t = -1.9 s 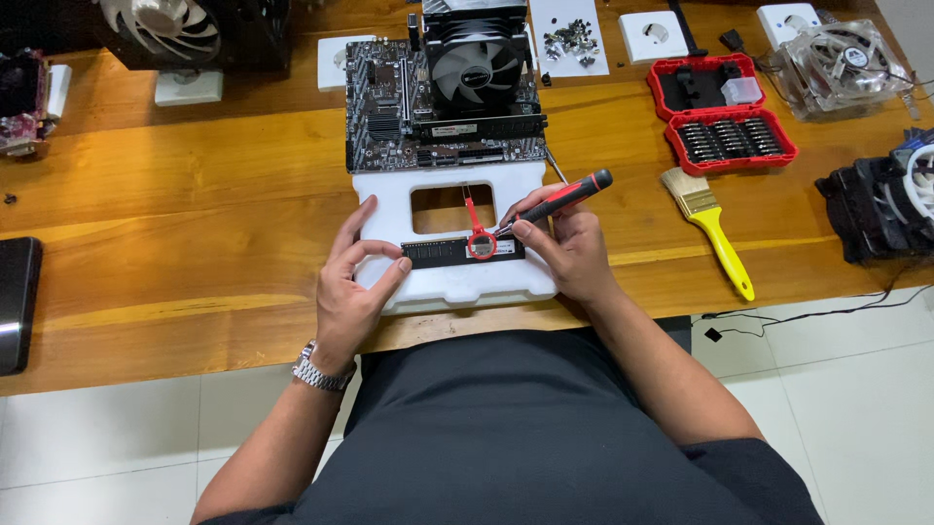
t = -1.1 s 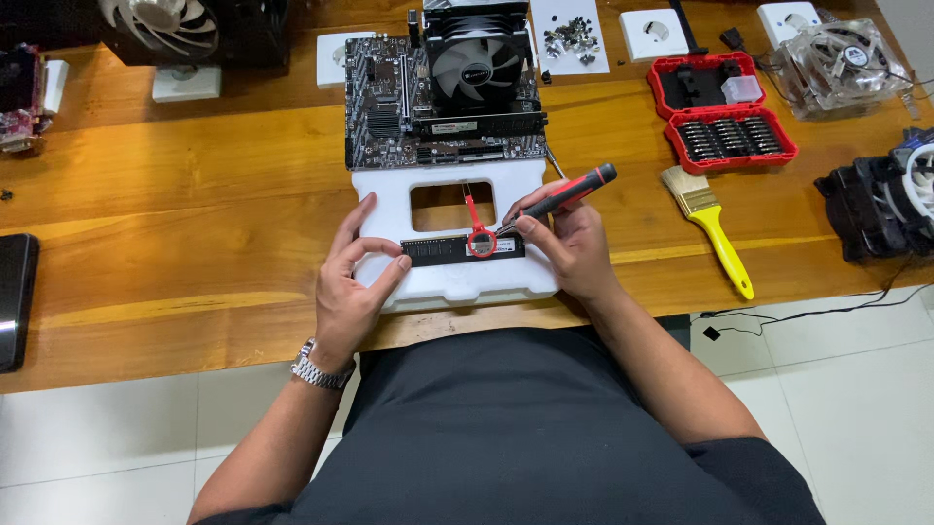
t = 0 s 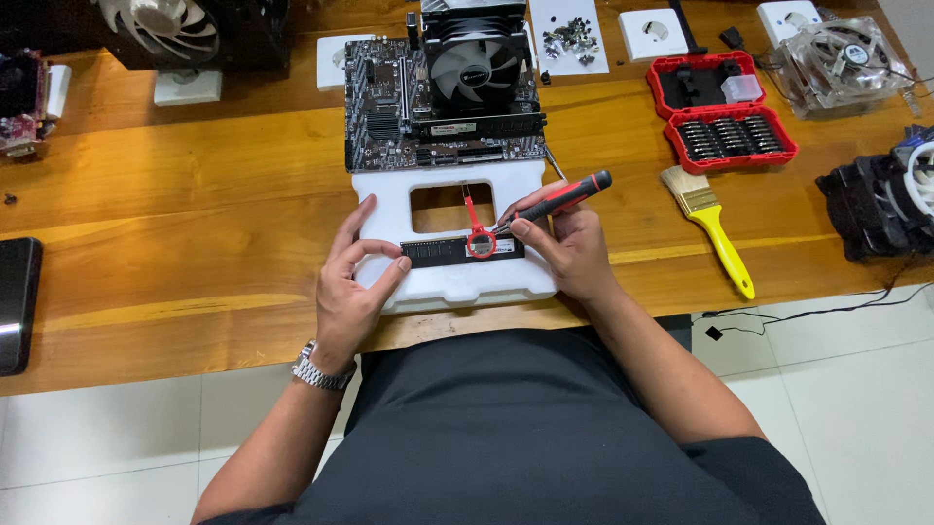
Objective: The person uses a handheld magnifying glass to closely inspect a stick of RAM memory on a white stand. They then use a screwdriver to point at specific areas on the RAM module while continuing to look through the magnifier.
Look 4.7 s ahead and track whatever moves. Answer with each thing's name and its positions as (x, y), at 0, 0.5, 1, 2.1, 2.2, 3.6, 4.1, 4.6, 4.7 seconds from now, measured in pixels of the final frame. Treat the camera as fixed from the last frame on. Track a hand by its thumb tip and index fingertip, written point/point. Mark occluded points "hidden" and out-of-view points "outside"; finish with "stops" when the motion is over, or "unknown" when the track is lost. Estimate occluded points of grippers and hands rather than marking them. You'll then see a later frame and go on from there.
red and black precision screwdriver: (555, 203) (555, 202) (591, 176) (605, 201) (605, 201) (598, 208) (587, 205) stops
right hand: (512, 227)/(515, 211) (512, 227)/(516, 212) (567, 182)/(566, 174) (583, 215)/(573, 203) (584, 215)/(573, 203) (573, 225)/(565, 212) (565, 225)/(559, 211) (558, 228)/(553, 215) (559, 229)/(553, 217)

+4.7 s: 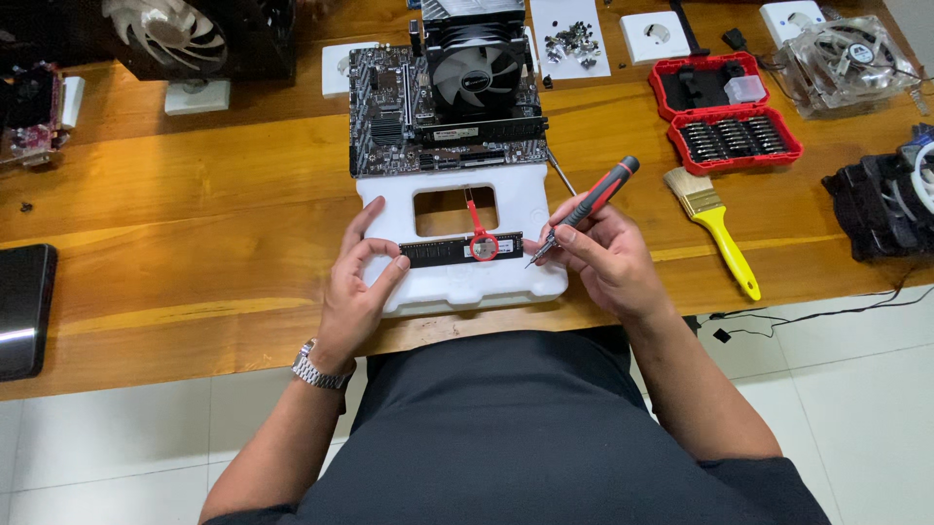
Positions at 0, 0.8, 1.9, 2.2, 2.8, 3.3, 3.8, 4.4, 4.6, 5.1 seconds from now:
red and black precision screwdriver: (584, 211) (589, 214) (584, 215) (579, 215) (586, 187) (564, 185) (559, 187) (563, 188) (560, 191) (572, 183)
right hand: (559, 230)/(554, 218) (566, 233)/(560, 221) (561, 234)/(554, 221) (556, 235)/(549, 225) (556, 206)/(554, 189) (530, 207)/(531, 182) (528, 209)/(531, 189) (534, 207)/(533, 191) (535, 210)/(535, 191) (553, 194)/(555, 178)

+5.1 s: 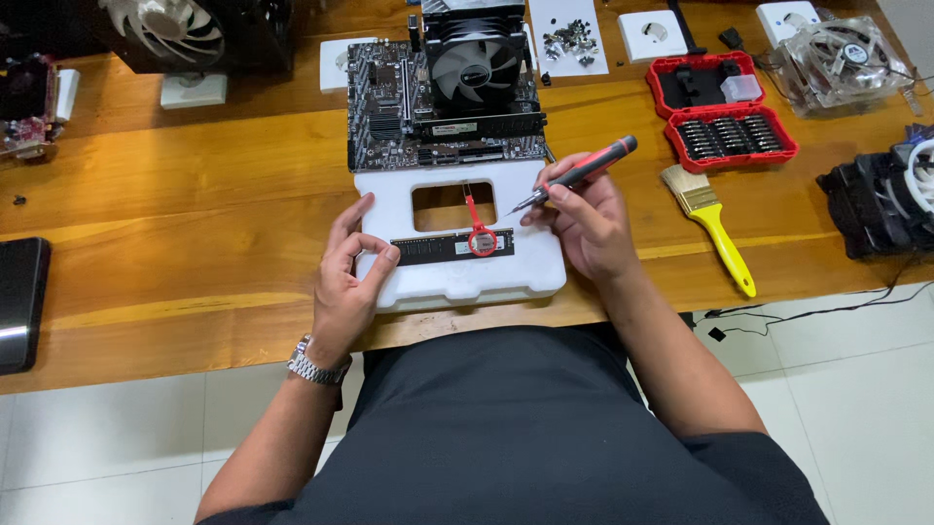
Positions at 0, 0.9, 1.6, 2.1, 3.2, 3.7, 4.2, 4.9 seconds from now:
red and black precision screwdriver: (572, 178) (582, 208) (579, 212) (577, 215) (576, 213) (576, 218) (578, 217) (575, 194)
right hand: (553, 189)/(555, 173) (558, 223)/(561, 207) (556, 232)/(558, 216) (554, 240)/(556, 221) (553, 236)/(555, 218) (551, 243)/(553, 226) (556, 240)/(556, 224) (553, 210)/(557, 195)

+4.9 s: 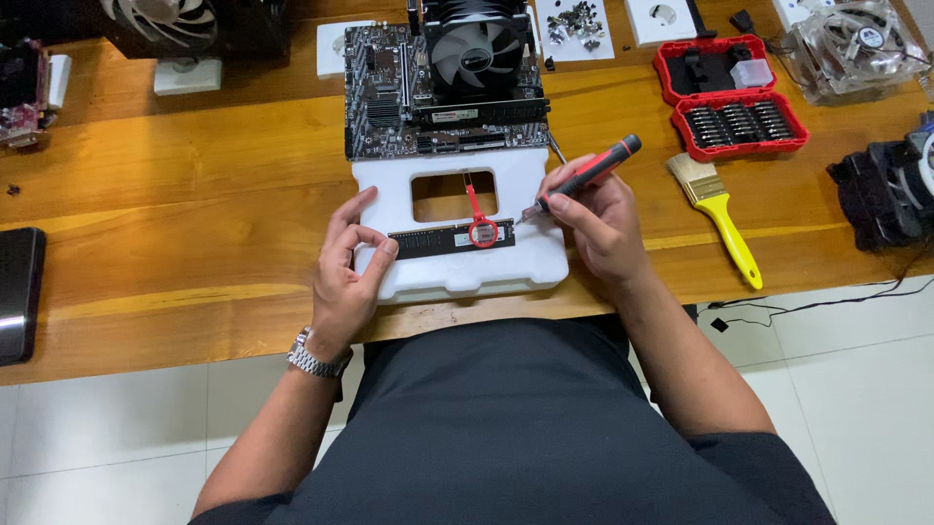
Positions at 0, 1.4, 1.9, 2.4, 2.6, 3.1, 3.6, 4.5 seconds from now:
red and black precision screwdriver: (576, 181) (553, 191) stops
right hand: (553, 197)/(557, 182) (521, 207)/(530, 193) stops

